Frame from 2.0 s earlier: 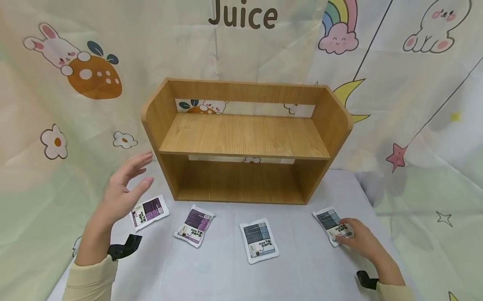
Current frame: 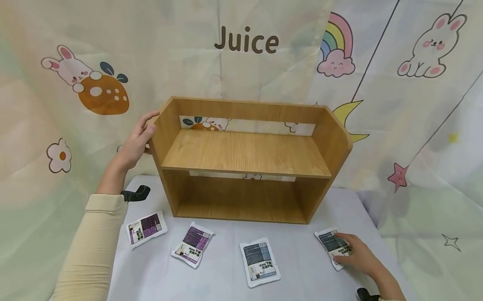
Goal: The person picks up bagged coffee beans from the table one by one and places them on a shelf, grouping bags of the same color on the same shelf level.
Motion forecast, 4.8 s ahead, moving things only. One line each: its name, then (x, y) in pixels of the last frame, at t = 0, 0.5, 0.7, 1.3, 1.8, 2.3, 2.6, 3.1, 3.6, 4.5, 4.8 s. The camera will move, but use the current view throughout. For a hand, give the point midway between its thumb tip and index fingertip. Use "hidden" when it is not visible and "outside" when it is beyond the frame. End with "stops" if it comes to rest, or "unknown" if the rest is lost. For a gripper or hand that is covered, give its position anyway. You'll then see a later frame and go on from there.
blue and white coffee bag: (334, 247) (334, 249) (332, 249) (325, 240) (318, 228) (308, 220) (296, 208) (274, 187) (262, 165) (225, 142) (214, 141)
right hand: (337, 248) (335, 250) (331, 247) (325, 236) (321, 224) (310, 216) (298, 204) (278, 185) (266, 159) (229, 137) (216, 136)

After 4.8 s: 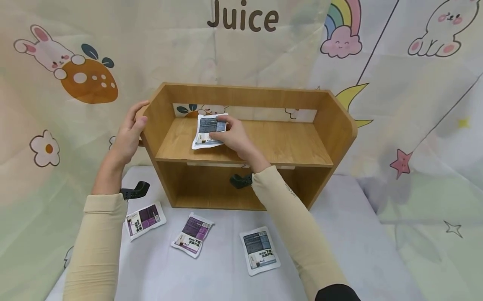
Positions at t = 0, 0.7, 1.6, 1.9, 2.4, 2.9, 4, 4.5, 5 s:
blue and white coffee bag: (210, 131) (198, 130) (203, 133) stops
right hand: (212, 126) (201, 124) (206, 130) (207, 130) (211, 127) (222, 136) (270, 198) (267, 221) (267, 238)

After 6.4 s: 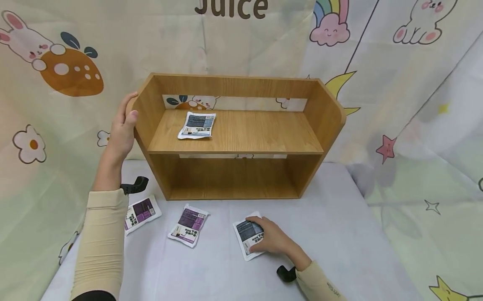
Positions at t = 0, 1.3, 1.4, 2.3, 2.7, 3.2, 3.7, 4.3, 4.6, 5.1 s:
blue and white coffee bag: (251, 236) (259, 180) (262, 169) (268, 115) (273, 117) (274, 122) (276, 126) (274, 127) stops
right hand: (248, 236) (256, 179) (260, 169) (266, 111) (271, 112) (273, 116) (274, 121) stops

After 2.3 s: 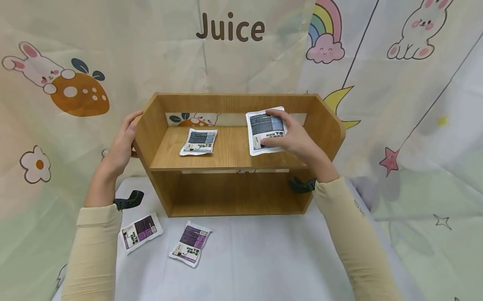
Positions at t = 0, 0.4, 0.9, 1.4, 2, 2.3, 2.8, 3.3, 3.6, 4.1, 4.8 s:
blue and white coffee bag: (266, 130) (272, 132) (274, 136) (276, 140) (273, 141) stops
right hand: (265, 126) (270, 126) (272, 130) (274, 135) (274, 135) (272, 135) (272, 136) (273, 137) (273, 138) (272, 140) (274, 137)

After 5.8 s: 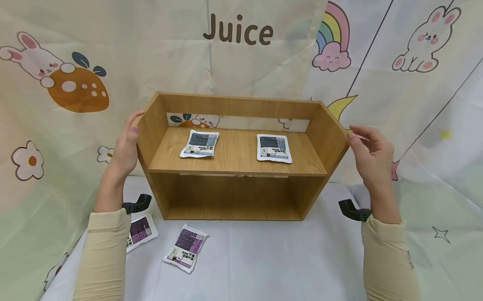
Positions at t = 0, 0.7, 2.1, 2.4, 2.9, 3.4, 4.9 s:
purple and white coffee bag: (186, 248) (186, 248) (186, 248) (186, 248) (186, 248) (186, 248) (190, 239)
left hand: (141, 118) (141, 118) (158, 207) (158, 219) (170, 230) (190, 243) (194, 241)
right hand: (354, 130) (347, 133) stops

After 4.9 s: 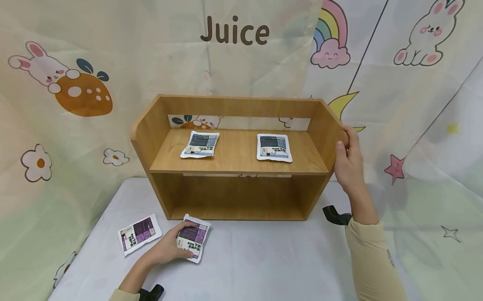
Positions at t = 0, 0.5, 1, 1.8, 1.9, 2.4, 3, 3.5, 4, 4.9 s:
purple and white coffee bag: (192, 238) (198, 225) (199, 209) (203, 195) stops
left hand: (196, 241) (200, 227) (202, 211) (207, 195) (207, 193) (208, 191) (210, 192) (211, 194) (210, 195) (203, 205)

